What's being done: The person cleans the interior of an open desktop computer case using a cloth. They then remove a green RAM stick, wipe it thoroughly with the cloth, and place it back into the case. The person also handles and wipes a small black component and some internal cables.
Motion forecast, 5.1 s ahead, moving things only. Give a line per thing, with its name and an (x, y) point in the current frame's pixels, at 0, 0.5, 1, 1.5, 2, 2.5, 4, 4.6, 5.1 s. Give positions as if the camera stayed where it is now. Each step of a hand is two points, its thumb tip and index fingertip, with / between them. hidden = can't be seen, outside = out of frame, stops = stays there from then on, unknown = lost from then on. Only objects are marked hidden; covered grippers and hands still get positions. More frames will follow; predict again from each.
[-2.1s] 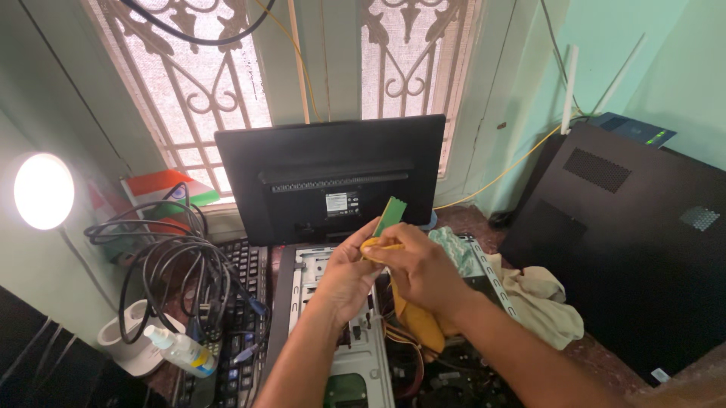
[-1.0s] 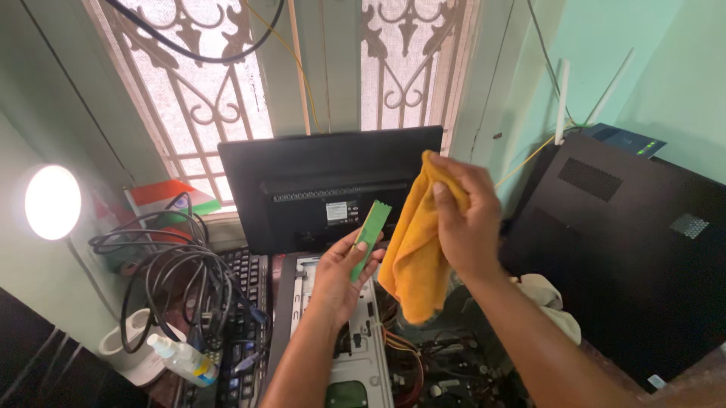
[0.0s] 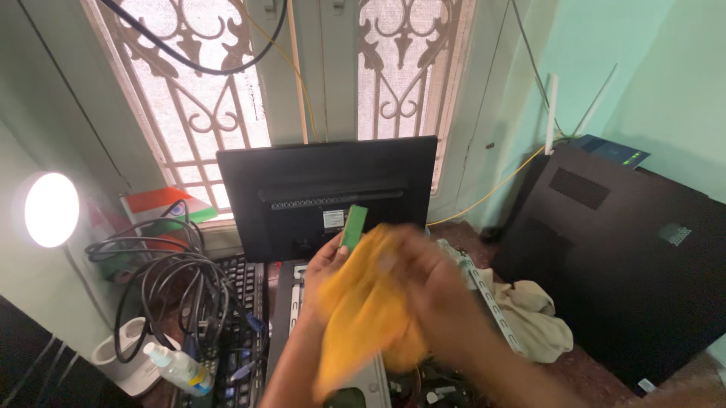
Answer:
green RAM stick: (351, 237) (341, 244) (351, 264) (368, 265) (350, 253) (364, 255) (377, 266) stops
yellow cloth: (363, 312) (367, 400) stops
green and white patterned cloth: hidden (409, 299) (359, 237) (374, 228) (382, 307) (400, 251) (398, 255) (415, 266) (409, 275)
left hand: (347, 247)/(356, 229) (340, 272)/(341, 226) (315, 237)/(356, 232) (331, 246)/(369, 237) (325, 242)/(349, 231) (361, 278)/(367, 230) (377, 285)/(383, 245) (375, 261)/(379, 242) (372, 258)/(377, 243)
right hand: (386, 267)/(376, 250) (417, 288)/(417, 267) (354, 269)/(354, 248) (378, 257)/(369, 235) (384, 263)/(372, 265) (394, 247)/(397, 221) (391, 251)/(395, 230) (423, 228)/(409, 235) (401, 243)/(395, 244)

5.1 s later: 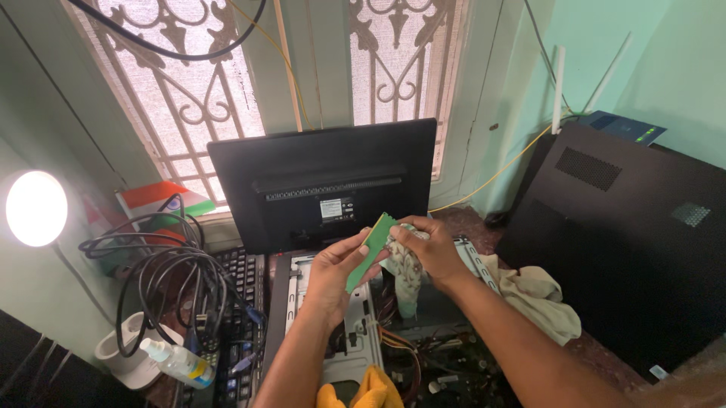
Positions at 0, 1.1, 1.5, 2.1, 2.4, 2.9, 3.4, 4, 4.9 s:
green RAM stick: (371, 250) (378, 220) (372, 223) (378, 235) (380, 241) (354, 248) (364, 240) (359, 233) (365, 223)
green and white patterned cloth: (404, 264) (405, 258) (403, 259) (400, 258) (403, 250) (379, 231) (389, 244) (390, 244) (368, 244)
left hand: (366, 247)/(372, 232) (351, 241)/(355, 231) (331, 232)/(344, 230) (324, 241)/(344, 228) (369, 252)/(374, 239) (358, 254)/(362, 230) (361, 256)/(364, 230) (354, 256)/(354, 227) (310, 233)/(356, 226)
right hand: (396, 231)/(390, 232) (413, 215)/(410, 215) (408, 220)/(404, 223) (406, 233)/(400, 224) (414, 223)/(411, 204) (375, 257)/(366, 233) (391, 238)/(397, 220) (390, 239)/(394, 219) (355, 284)/(344, 266)

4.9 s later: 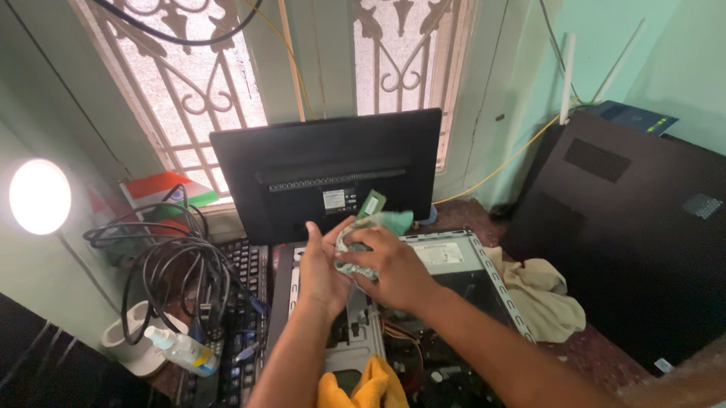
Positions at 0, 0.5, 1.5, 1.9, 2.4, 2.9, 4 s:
green RAM stick: (365, 215) (365, 224) (378, 225) (358, 227) (359, 229) (359, 228) (362, 234)
green and white patterned cloth: (368, 237) (401, 230) (411, 233) (394, 240) (391, 240) (392, 239) (397, 242)
left hand: (309, 226)/(356, 219) (355, 243)/(357, 221) (359, 240)/(357, 226) (352, 235)/(352, 229) (355, 236)/(353, 228) (358, 238)/(356, 227) (364, 242)/(363, 233)
right hand: (355, 277)/(343, 259) (413, 210)/(412, 201) (408, 206)/(404, 209) (400, 215)/(388, 220) (390, 222)/(387, 219) (389, 223)/(387, 217) (398, 213)/(396, 217)

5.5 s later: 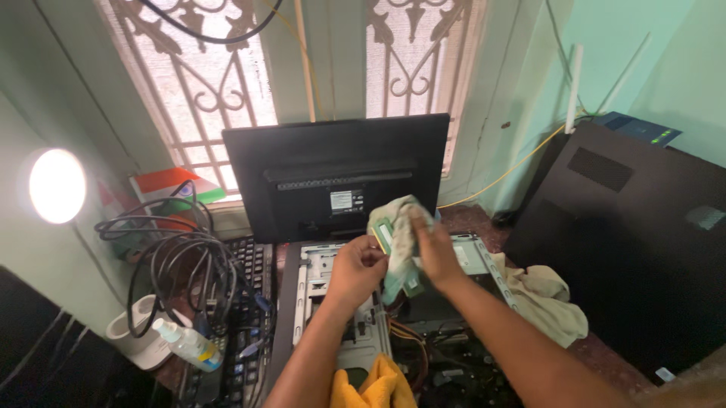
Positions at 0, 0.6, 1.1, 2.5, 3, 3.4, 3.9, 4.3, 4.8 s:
green RAM stick: (391, 249) (373, 233) (367, 231) (377, 223) (389, 223) (389, 228) (344, 209) (267, 272) (283, 278)
green and white patterned cloth: (403, 240) (394, 253) (401, 249) (405, 231) (401, 238) (413, 236) (418, 241) (417, 245) (418, 248)
left hand: (388, 260)/(391, 250) (375, 248)/(375, 236) (367, 237)/(362, 232) (368, 240)/(367, 228) (381, 252)/(381, 239) (377, 248)/(381, 236) (338, 228)/(340, 225) (263, 280)/(264, 282) (283, 285)/(267, 292)
right hand: (416, 213)/(402, 221) (379, 238)/(384, 230) (395, 234)/(392, 230) (407, 223)/(404, 215) (397, 231)/(395, 225) (425, 215)/(420, 202) (429, 244)/(426, 219) (426, 256)/(425, 230) (427, 255)/(427, 231)

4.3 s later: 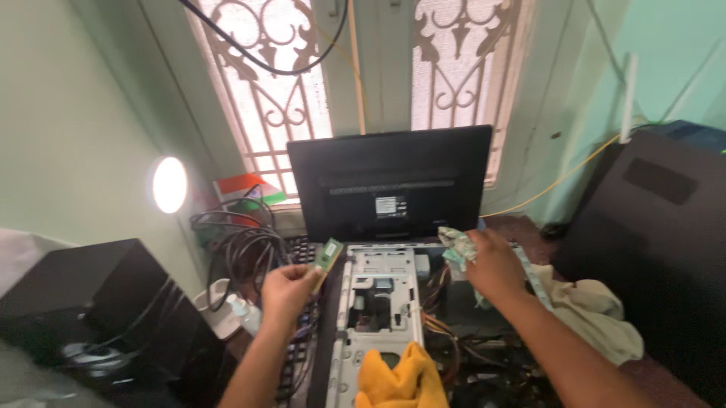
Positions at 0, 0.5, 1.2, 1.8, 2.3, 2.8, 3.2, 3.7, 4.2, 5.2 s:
green RAM stick: (322, 264) (335, 269) stops
green and white patterned cloth: (458, 249) (459, 251) (459, 249) (451, 257) (456, 259) (488, 252) (497, 259) stops
bundle of internal computer cables: (440, 329) (440, 329) (440, 329) (440, 329) (440, 329) (440, 329) (440, 329) (476, 331) stops
left hand: (319, 269)/(320, 271) (335, 273)/(322, 278) (340, 259)/(320, 271) (412, 262)/(407, 234) (422, 269)/(407, 235) (442, 282)/(435, 243) (454, 294)/(455, 252) (440, 292)/(454, 259) stops
right hand: (467, 260)/(467, 235) (467, 259)/(469, 236) (466, 259)/(468, 234) (463, 249)/(458, 247) (472, 275)/(455, 262) (471, 266)/(466, 248) (473, 323)/(478, 318) (500, 334)/(502, 329) (497, 341)/(501, 324) (516, 336)/(508, 335)

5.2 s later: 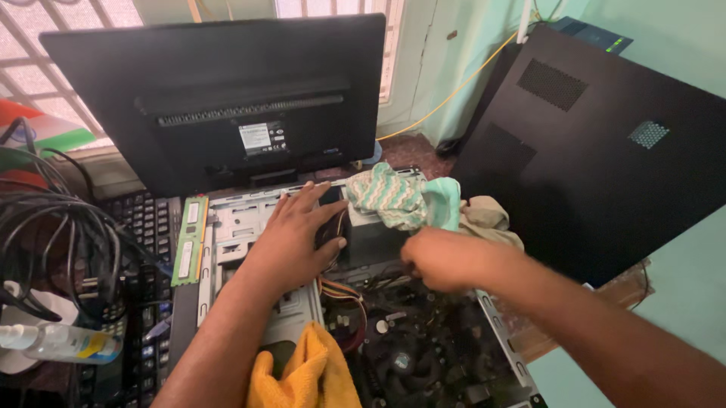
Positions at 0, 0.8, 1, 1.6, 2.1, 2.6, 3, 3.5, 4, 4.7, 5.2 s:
bundle of internal computer cables: (380, 280) (367, 294) (358, 294) (380, 281) (390, 281) (401, 277) (394, 279) (387, 272) stops
left hand: (340, 245)/(344, 203) (340, 248)/(341, 205) (339, 243)/(339, 219) (375, 302)/(355, 291) (381, 302)/(378, 279) (389, 281)/(383, 271) (370, 279)/(376, 263) (368, 267)/(371, 259) (364, 273)/(366, 269) (360, 278)/(357, 269) (361, 278)/(358, 270)
right hand: (425, 280)/(415, 278) (387, 273)/(386, 270) (368, 293)/(378, 295) (395, 281)/(398, 270) (421, 299)/(415, 287) (442, 321)/(443, 319) (437, 289)/(436, 287) (417, 311)/(410, 307) (395, 303)/(389, 300) (400, 303)/(398, 302) (401, 306)/(396, 306)

